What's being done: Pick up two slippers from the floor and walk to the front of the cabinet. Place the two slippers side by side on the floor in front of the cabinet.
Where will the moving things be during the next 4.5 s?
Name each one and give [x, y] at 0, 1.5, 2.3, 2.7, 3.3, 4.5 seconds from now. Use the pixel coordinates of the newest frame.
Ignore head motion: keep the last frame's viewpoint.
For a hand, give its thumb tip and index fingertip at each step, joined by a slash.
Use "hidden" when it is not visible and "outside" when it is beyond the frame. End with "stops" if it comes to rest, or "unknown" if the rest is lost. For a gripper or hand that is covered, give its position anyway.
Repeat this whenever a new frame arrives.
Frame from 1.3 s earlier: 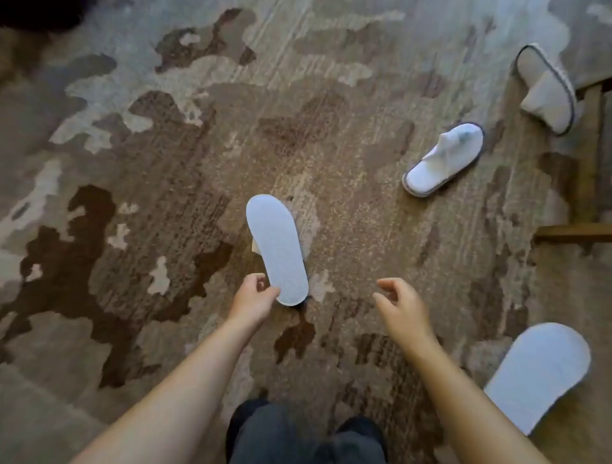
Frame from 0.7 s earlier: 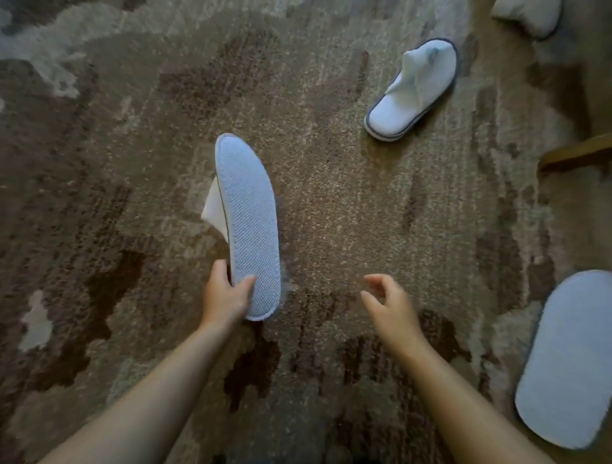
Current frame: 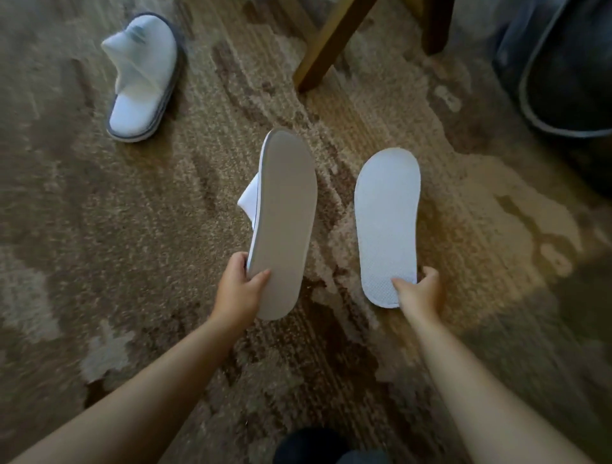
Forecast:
white slipper: [387, 227] hidden hidden hidden hidden outside

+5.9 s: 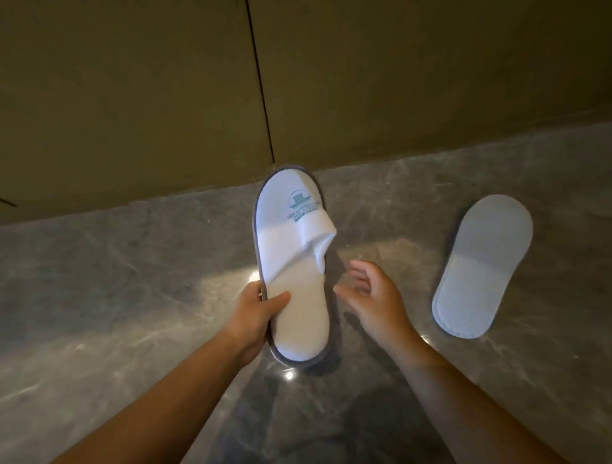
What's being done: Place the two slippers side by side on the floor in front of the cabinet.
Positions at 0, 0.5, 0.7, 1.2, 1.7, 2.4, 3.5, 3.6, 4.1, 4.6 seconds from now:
white slipper: [294, 265] [262, 272] [263, 270] [251, 254] stops
white slipper: [483, 266] [483, 266] [483, 266] [483, 266] [483, 266] [481, 264] [389, 244] [390, 241] [336, 244] [330, 243]
left hand: [292, 290]/[290, 279] [281, 348]/[269, 285] [281, 354]/[283, 297] [276, 336]/[271, 280] [278, 334]/[285, 287] [298, 362]/[301, 307] [278, 346]/[275, 296] [274, 351]/[271, 298] [278, 334]/[269, 282] [274, 336]/[266, 284]
right hand: [331, 285]/[345, 259] [324, 319]/[339, 279] [327, 318]/[338, 279] [327, 317]/[338, 281] [327, 319]/[339, 283] [441, 315]/[491, 311] [385, 312]/[425, 274] [387, 311]/[424, 272] [328, 308]/[366, 272] [319, 307]/[351, 261]

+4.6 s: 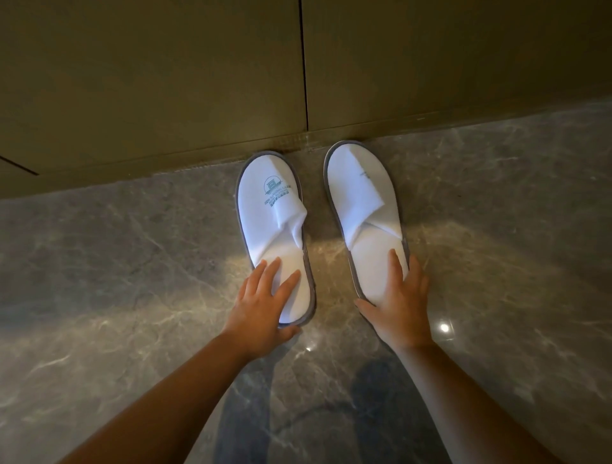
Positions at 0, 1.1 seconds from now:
white slipper: [367, 225] [334, 200]
left hand: [302, 324]/[295, 268] [212, 346]/[217, 287]
right hand: [353, 295]/[392, 246] [334, 305]/[333, 257]

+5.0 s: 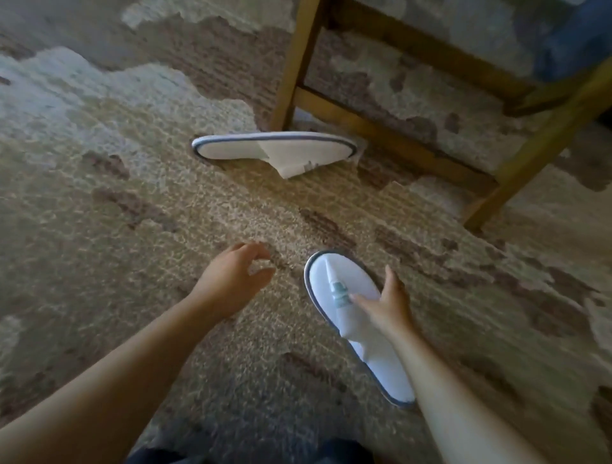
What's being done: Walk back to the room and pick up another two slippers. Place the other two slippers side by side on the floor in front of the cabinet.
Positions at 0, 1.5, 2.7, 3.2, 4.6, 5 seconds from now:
white slipper: [360, 325] [322, 218] hidden hidden hidden hidden
white slipper: [275, 152] [242, 137] hidden hidden hidden hidden
left hand: [272, 264]/[268, 249] [184, 145]/[175, 160] unknown
right hand: [346, 292]/[385, 264] [352, 167]/[364, 176] unknown

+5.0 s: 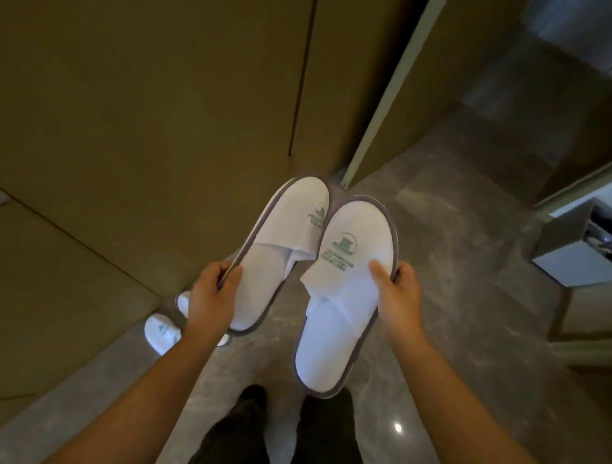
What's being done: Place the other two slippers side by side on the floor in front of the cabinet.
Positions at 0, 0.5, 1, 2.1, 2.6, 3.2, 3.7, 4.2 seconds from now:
white slipper: [346, 295] [310, 252] [289, 267] [284, 259] [284, 259] [284, 259] [284, 259] [281, 256]
white slipper: [277, 252] [264, 243] [256, 259] [243, 288] [236, 293] stops
left hand: [236, 265]/[238, 269] [246, 259]/[254, 261] [243, 269]/[246, 271] [231, 301]/[220, 296] [229, 324]/[213, 312] [229, 324]/[213, 312] [244, 305]/[230, 294] [253, 304]/[238, 289]
right hand: [370, 259]/[377, 266] [318, 230]/[320, 231] [294, 253]/[295, 255] [249, 289]/[249, 282] [239, 304]/[246, 284] [236, 319]/[240, 292] [255, 297]/[261, 280] [274, 283]/[288, 263]

